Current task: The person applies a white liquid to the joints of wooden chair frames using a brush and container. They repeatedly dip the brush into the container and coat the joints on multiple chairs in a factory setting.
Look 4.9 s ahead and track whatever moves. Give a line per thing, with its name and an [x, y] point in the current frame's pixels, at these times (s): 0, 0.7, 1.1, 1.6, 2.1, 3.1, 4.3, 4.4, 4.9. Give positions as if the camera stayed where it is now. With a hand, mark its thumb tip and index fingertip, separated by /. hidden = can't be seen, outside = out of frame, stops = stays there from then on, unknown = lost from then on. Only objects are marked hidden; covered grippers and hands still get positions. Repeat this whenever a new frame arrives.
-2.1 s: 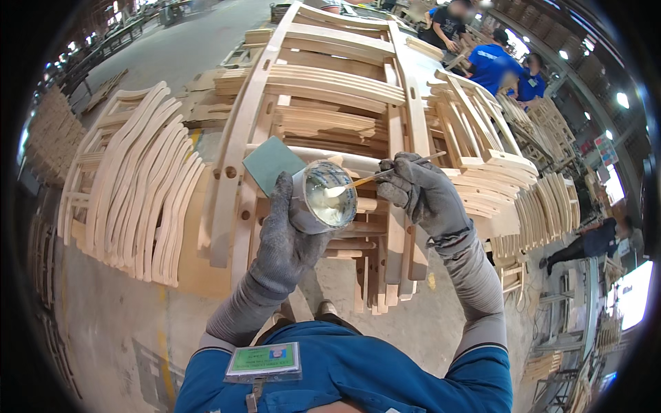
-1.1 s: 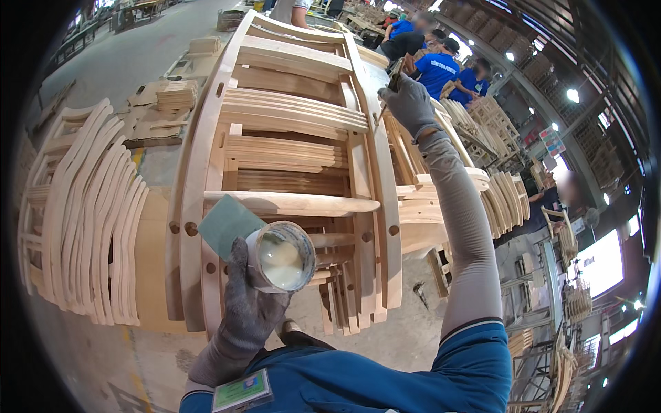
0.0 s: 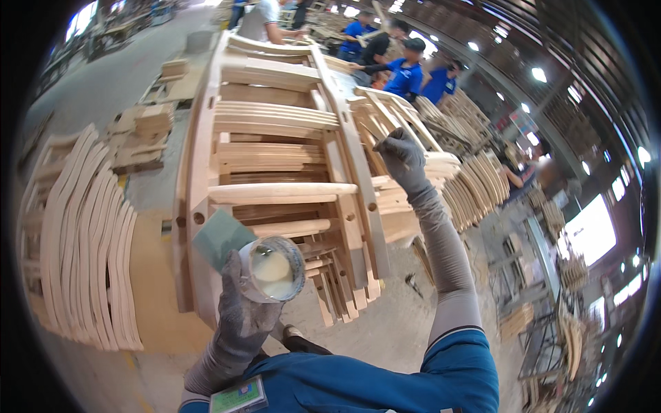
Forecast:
small round glue container: [272, 269] [248, 280] [354, 294] [413, 274] [459, 288] [437, 288] [455, 292] [457, 291] [444, 286]
green sandpaper square: [222, 240] [212, 258] [337, 283] [408, 256] [460, 268] [438, 268] [458, 273] [460, 272] [446, 267]
left hand: [230, 263]/[259, 246] [223, 272]/[242, 256] [360, 297]/[350, 262] [415, 266]/[414, 253] [460, 281]/[460, 271] [447, 293]/[433, 268] [460, 291]/[455, 275] [460, 289]/[458, 275] [449, 290]/[444, 268]
right hand: [383, 150]/[380, 150] [389, 345]/[390, 349] [409, 358]/[409, 356] [411, 376]/[409, 375] [384, 409]/[385, 409] [388, 383]/[386, 382] [392, 393]/[389, 392] [389, 395]/[388, 394] [384, 394]/[384, 395]

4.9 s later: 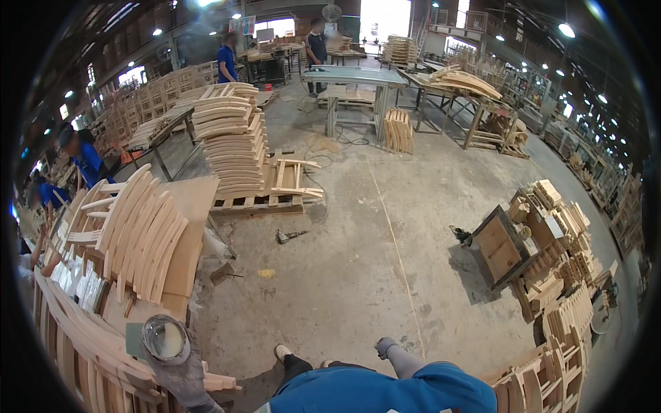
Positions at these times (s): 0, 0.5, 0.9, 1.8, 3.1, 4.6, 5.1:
small round glue container: [165, 339] [155, 347] [150, 354] [171, 324] [172, 334] [174, 338] [177, 338]
green sandpaper square: [135, 340] [126, 348] [122, 352] [141, 323] [142, 335] stops
left hand: [166, 341]/[151, 325] [150, 348]/[139, 332] [170, 354]/[147, 340] [168, 333]/[154, 316] [172, 341]/[156, 327] [149, 345]/[156, 329] [169, 347]/[156, 333]
right hand: [371, 349]/[374, 348] [374, 253]/[378, 250] [329, 106]/[328, 106] [390, 349]/[393, 345] [367, 339]/[368, 336] [363, 337]/[362, 333] [367, 338]/[366, 336]

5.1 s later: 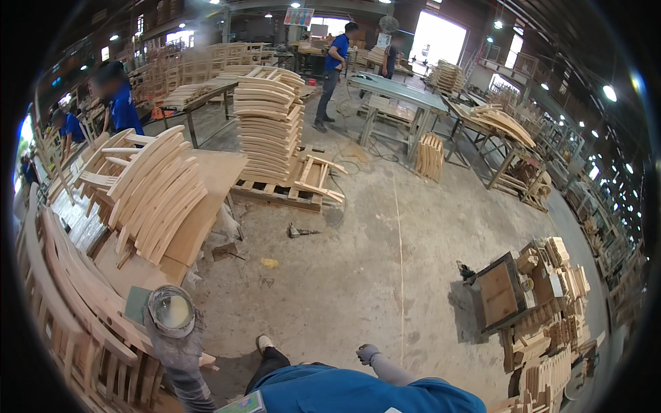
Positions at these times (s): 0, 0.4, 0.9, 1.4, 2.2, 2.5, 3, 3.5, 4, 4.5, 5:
small round glue container: [171, 311] [171, 310] [171, 306] [220, 233] [301, 129] [328, 119] [372, 106] [376, 97] [385, 86] [383, 79] [379, 79]
green sandpaper square: [137, 304] [137, 302] [138, 299] [190, 223] [286, 117] [315, 109] [360, 96] [367, 90] [378, 80] [377, 74] [375, 74]
thin wooden-handled brush: hidden hidden hidden hidden hidden hidden [433, 204] [434, 163] [431, 135] [424, 115] [414, 101]
left hand: [162, 318]/[150, 299] [154, 314]/[154, 299] [183, 307]/[158, 291] [193, 229]/[210, 219] [291, 120]/[302, 121] [318, 112]/[328, 113] [362, 100]/[370, 101] [369, 92]/[375, 92] [380, 81]/[384, 83] [378, 75]/[382, 77] [376, 76]/[378, 77]
right hand: [354, 351]/[353, 350] [355, 351]/[355, 352] [354, 347]/[354, 347] [364, 338]/[365, 339] [387, 263]/[388, 262] [387, 268]/[388, 271] [430, 202]/[433, 204] [434, 160]/[435, 162] [432, 133]/[431, 135] [422, 112]/[422, 113] [413, 100]/[413, 99]

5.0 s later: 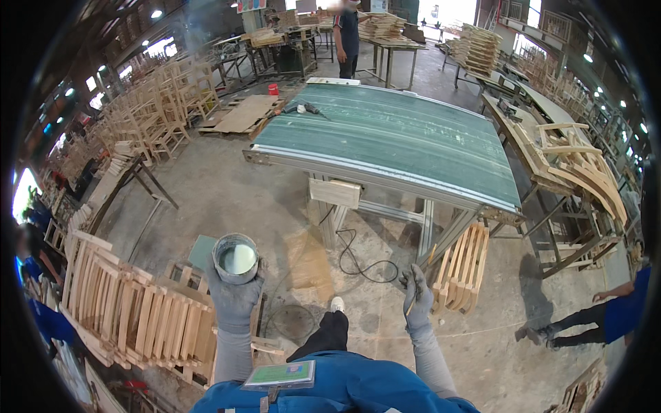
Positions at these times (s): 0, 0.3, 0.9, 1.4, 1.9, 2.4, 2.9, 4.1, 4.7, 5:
small round glue container: [236, 258] [288, 180] [344, 145] [354, 153] [354, 151] [353, 155] [351, 153] [349, 157] [353, 156] [362, 146]
green sandpaper square: [205, 253] [260, 169] [324, 135] [339, 141] [342, 138] [342, 141] [340, 138] [338, 142] [342, 143] [351, 131]
thin wooden-handled brush: [420, 284] [442, 243] [483, 198] [486, 188] [489, 185] [487, 152] [478, 54] [491, 190] stops
left hand: [210, 258]/[230, 245] [265, 175]/[283, 167] [328, 139]/[346, 138] [338, 144]/[355, 143] [340, 143]/[359, 144] [338, 145]/[360, 146] [338, 141]/[356, 142] [335, 147]/[354, 149] [338, 146]/[356, 146] [379, 152]/[368, 142]
right hand: [413, 279]/[416, 265] [438, 233]/[441, 225] [470, 201]/[474, 194] [470, 190]/[479, 180] [471, 186]/[480, 176] [477, 158]/[482, 145] [474, 53]/[475, 50] [478, 192]/[482, 187] stops

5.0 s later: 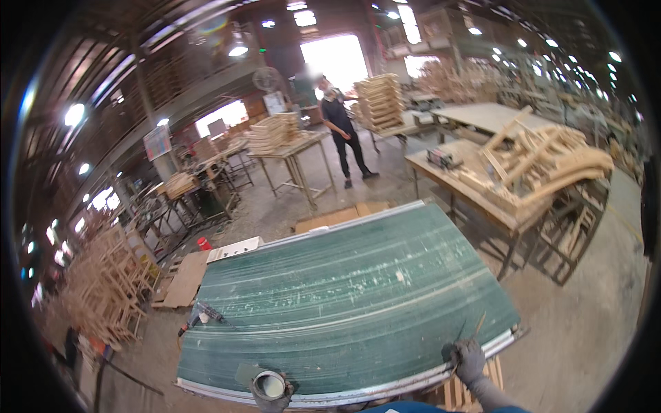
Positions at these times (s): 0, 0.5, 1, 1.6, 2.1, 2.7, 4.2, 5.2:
small round glue container: [271, 386] [281, 378] [271, 385] stops
green sandpaper square: [248, 375] [259, 366] [251, 373] stops
left hand: [295, 385]/[277, 374] [257, 373]/[278, 367] [248, 378]/[272, 372] stops

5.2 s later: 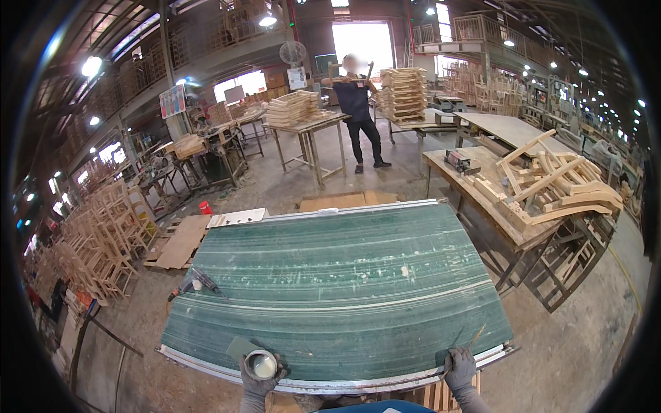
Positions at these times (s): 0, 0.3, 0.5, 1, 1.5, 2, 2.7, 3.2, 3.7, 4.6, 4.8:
thin wooden-handled brush: [468, 347] [469, 347] [469, 346] [468, 346] [468, 347] [468, 348] [468, 347] [470, 347] [465, 349] outside hidden

